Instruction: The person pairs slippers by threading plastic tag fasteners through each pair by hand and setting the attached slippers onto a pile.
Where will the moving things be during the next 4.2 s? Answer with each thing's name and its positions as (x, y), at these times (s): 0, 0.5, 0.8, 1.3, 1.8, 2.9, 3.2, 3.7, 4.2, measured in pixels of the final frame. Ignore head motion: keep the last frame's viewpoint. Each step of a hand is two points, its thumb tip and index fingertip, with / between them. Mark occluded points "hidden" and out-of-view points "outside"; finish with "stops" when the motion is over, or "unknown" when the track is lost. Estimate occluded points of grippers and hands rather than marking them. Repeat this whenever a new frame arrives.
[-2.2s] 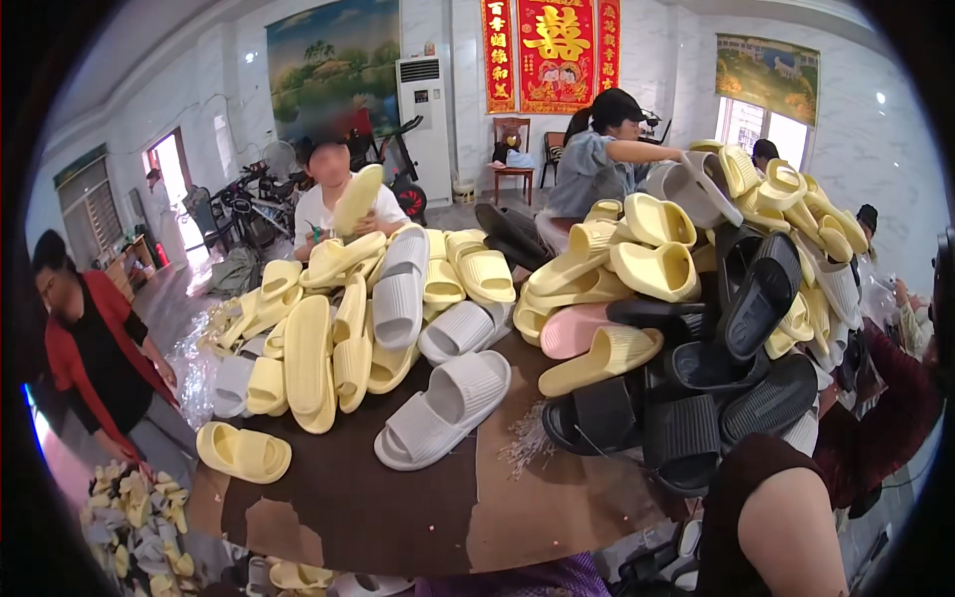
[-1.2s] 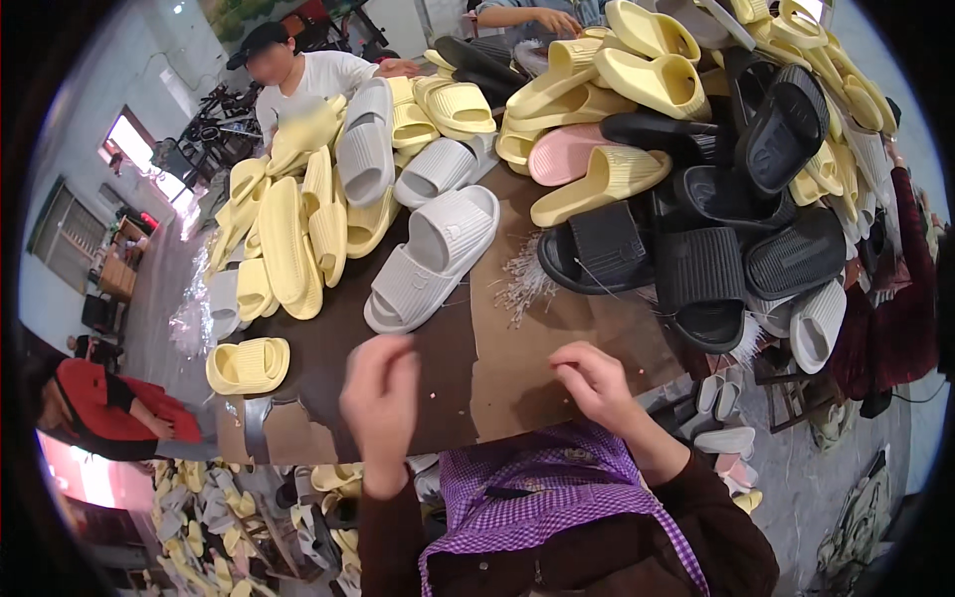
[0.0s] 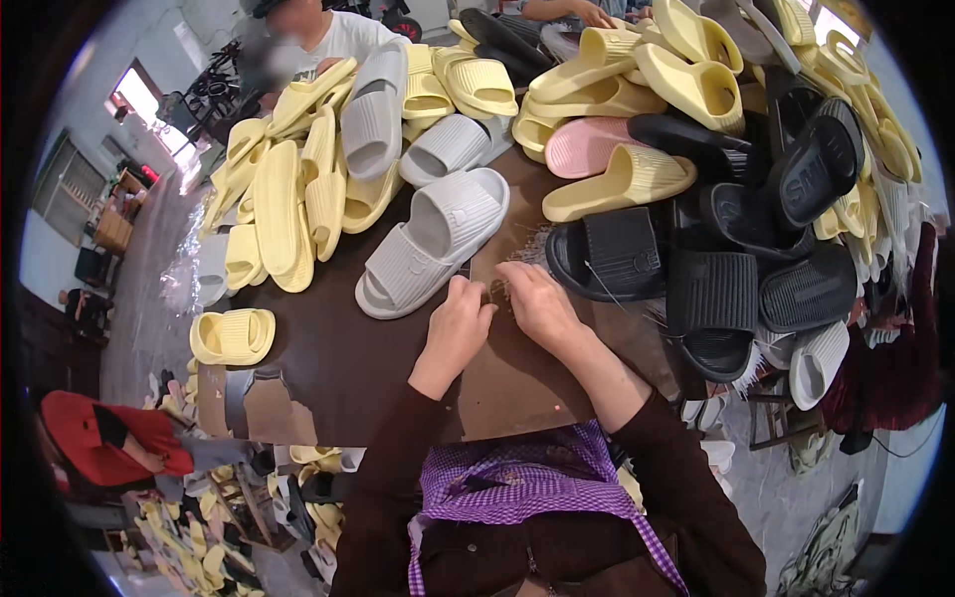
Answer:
light gray ribbed slipper: (455, 218) (455, 218) (455, 218) (455, 218) (439, 221) (450, 273) (451, 331) (425, 347) (425, 347)
light gray ribbed slipper: (403, 269) (403, 269) (403, 269) (403, 269) (403, 269) (314, 338) (367, 340) (363, 347) (363, 347)
thin clear plastic tag fastener: hidden (465, 285) (404, 305) (417, 348) hidden hidden hidden (412, 332) (424, 368)
left hand: (485, 303)/(481, 300) (425, 302)/(424, 302) (303, 342)/(303, 340) (362, 392)/(362, 390) (393, 331)/(380, 316) (241, 341)/(251, 336) (308, 280)/(319, 272) (408, 329)/(415, 323) (419, 343)/(427, 344)
right hand: (518, 288)/(507, 267) (523, 287)/(513, 269) (528, 283)/(518, 266) (492, 326)/(481, 309) (502, 192)/(481, 188) (505, 192)/(500, 198) (448, 251)/(445, 257) (427, 347)/(425, 362) (428, 371)/(427, 386)

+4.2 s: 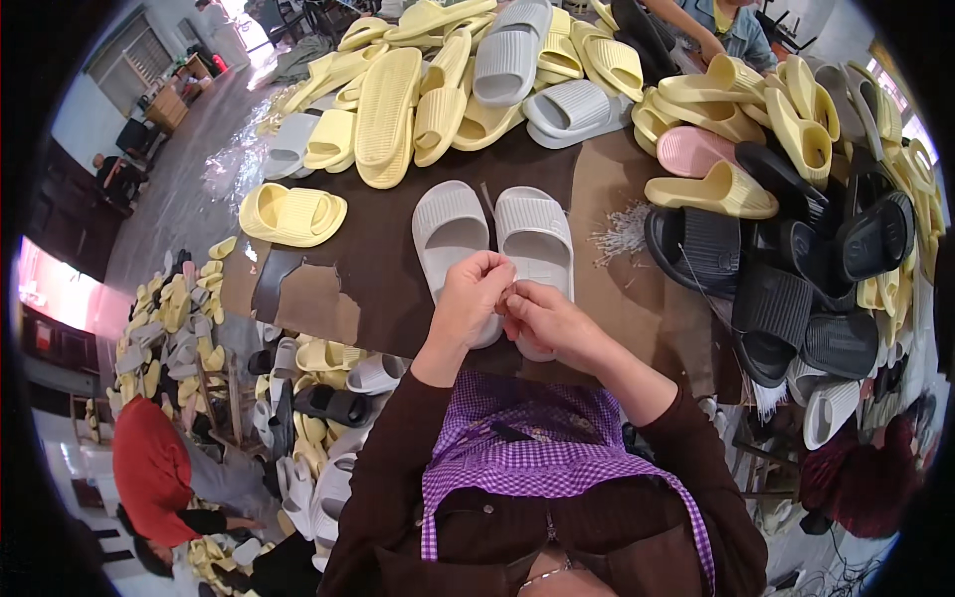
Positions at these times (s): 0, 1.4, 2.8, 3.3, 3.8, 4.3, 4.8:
thin clear plastic tag fastener: (506, 291) (545, 262) (524, 225) (525, 206) (527, 208) (523, 244) (520, 252)
left hand: (511, 265)/(517, 269) (533, 264)/(529, 270) (545, 236)/(546, 241) (535, 269)/(542, 265) (488, 267)/(498, 255) (495, 296)/(506, 300) (489, 313)/(499, 314)
right hand: (509, 295)/(501, 310) (585, 237)/(572, 234) (505, 192)/(513, 190) (523, 179)/(522, 174) (530, 178)/(529, 174) (533, 183)/(531, 177) (530, 188)/(530, 182)

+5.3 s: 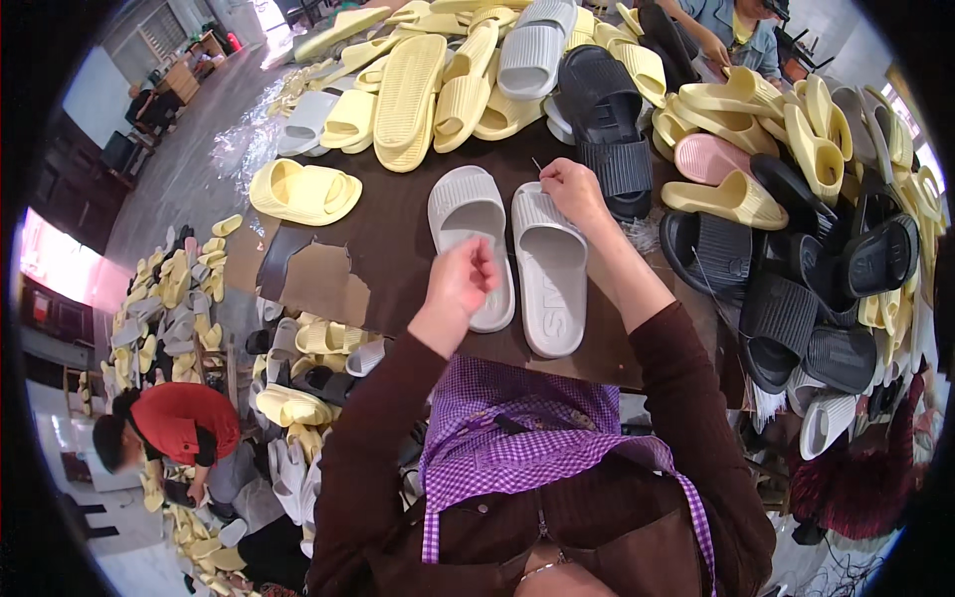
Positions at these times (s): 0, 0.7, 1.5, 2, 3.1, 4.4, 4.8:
thin clear plastic tag fastener: (525, 239) (500, 211) (500, 214) (526, 209) (538, 204) (544, 214) (545, 208)
left hand: (475, 236)/(483, 244) (480, 216)/(487, 222) (489, 277)/(494, 283) (519, 207)/(521, 205) (529, 201)/(532, 201) (537, 216)/(540, 214) (533, 215)/(535, 211)
right hand: (546, 180)/(546, 174) (485, 178)/(481, 175) (505, 210)/(502, 206) (545, 199)/(543, 193) (548, 218)/(550, 212) (554, 219)/(554, 218) (558, 214)/(557, 209)

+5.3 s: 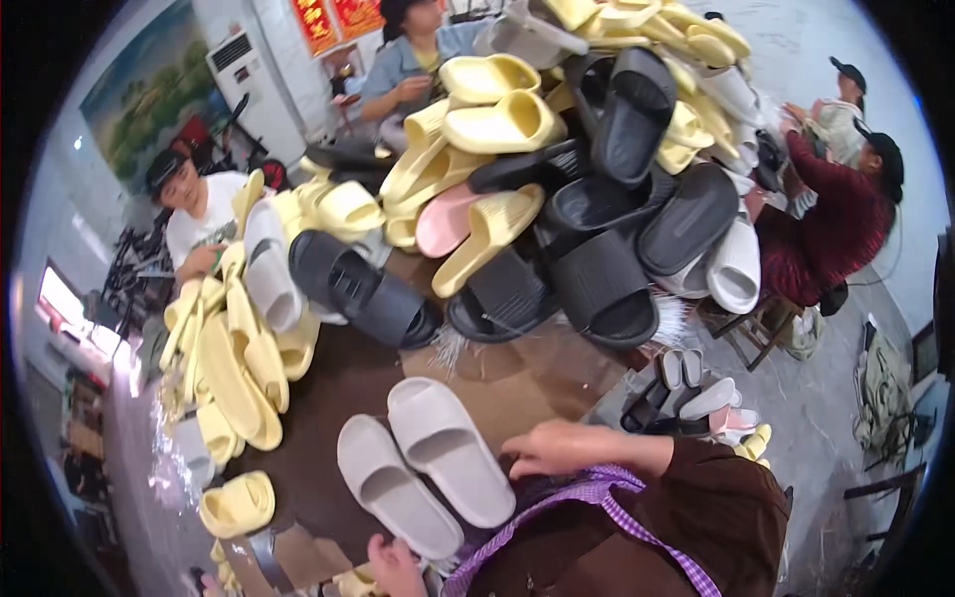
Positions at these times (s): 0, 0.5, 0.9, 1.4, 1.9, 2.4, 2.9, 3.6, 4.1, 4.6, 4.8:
light gray ribbed slipper: (449, 451) (428, 426) (375, 406) outside hidden hidden hidden hidden hidden hidden hidden
light gray ribbed slipper: (397, 487) (374, 461) (376, 432) outside hidden hidden hidden hidden hidden hidden hidden
black ribbed slipper: (391, 306) (391, 306) (391, 306) (391, 306) (391, 306) (391, 306) (385, 303) (399, 431) (405, 479) (441, 421) (447, 431)
black ribbed slipper: (337, 273) (337, 273) (337, 273) (337, 273) (337, 273) (337, 273) (311, 279) (309, 448) (319, 487) (361, 483) (391, 478)
left hand: (405, 536)/(380, 529) (415, 518)/(396, 498) (415, 475)/(392, 460) (419, 474)/(421, 462) (410, 457)/(408, 444) (359, 305)/(359, 315) (342, 307)/(348, 300) (353, 462)/(351, 443) (335, 490)/(321, 476) (334, 489)/(310, 472) (358, 478)/(325, 466)
right hand: (514, 472)/(505, 454) (461, 471)/(447, 458) (432, 465)/(412, 446) outside (497, 426)/(471, 411) (479, 425)/(471, 419) (480, 422)/(470, 414) (443, 419)/(440, 403) (457, 469)/(448, 451) (421, 348)/(412, 337) (382, 347)/(376, 326)

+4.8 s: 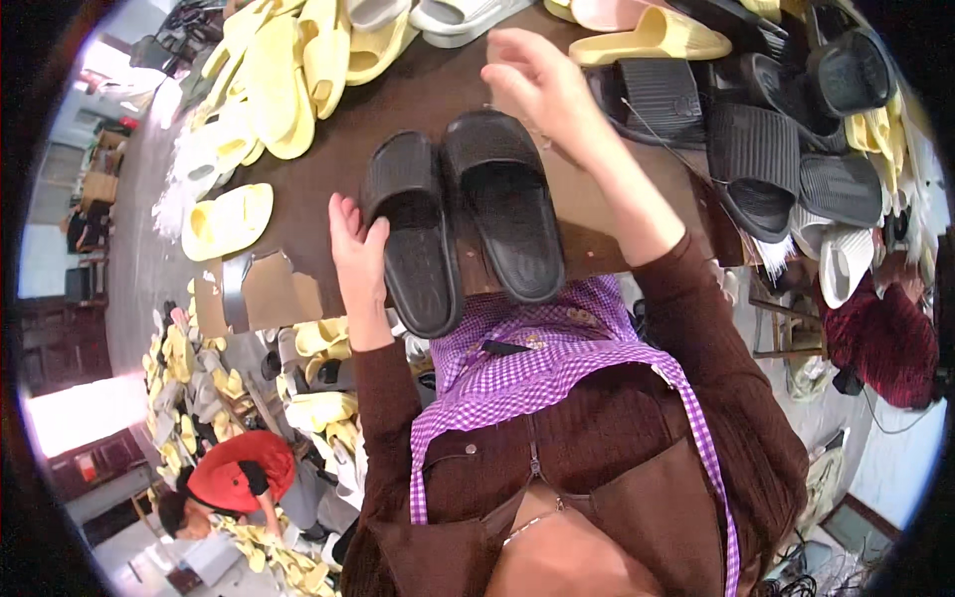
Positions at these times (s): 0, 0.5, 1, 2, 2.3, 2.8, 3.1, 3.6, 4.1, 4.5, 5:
thin clear plastic tag fastener: hidden hidden hidden (579, 163) (530, 172) (447, 196) (430, 236) (434, 247) (450, 300) (422, 281) (502, 255)
left hand: (376, 218)/(344, 196) (372, 244)/(346, 216) (468, 235)/(458, 207) (468, 194)/(462, 198) (361, 221)/(360, 226) (363, 285)/(367, 293) (351, 307)/(353, 314) (397, 302)/(424, 265) (387, 291)/(413, 284) (464, 305)/(480, 320) (480, 258)/(489, 276)
right hand: (492, 73)/(493, 50) (601, 175)/(595, 157) (583, 182)/(573, 169) (680, 161)/(682, 152) (685, 157)/(688, 151) (564, 211)/(559, 188) (524, 216)/(526, 206) (497, 248)/(499, 245) (501, 291)/(491, 282) (539, 296)/(529, 287) (542, 248)/(537, 244)

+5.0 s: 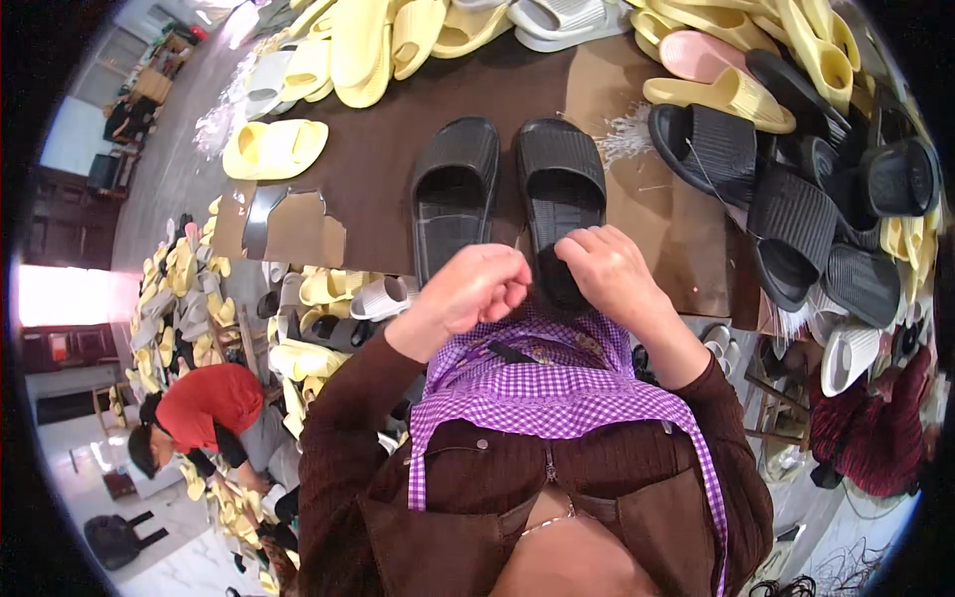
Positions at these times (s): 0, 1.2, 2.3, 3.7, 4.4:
thin clear plastic tag fastener: (537, 257) (501, 224) (527, 221) (516, 214) (513, 208)
left hand: (515, 253)/(520, 273) (463, 182)/(451, 191) (470, 182)/(461, 192) (478, 182)/(471, 190) (478, 183)/(472, 193)
right hand: (577, 262)/(573, 256) (554, 208)/(552, 203) (589, 122)/(605, 126) (574, 95)/(591, 99) (481, 117)/(480, 119)

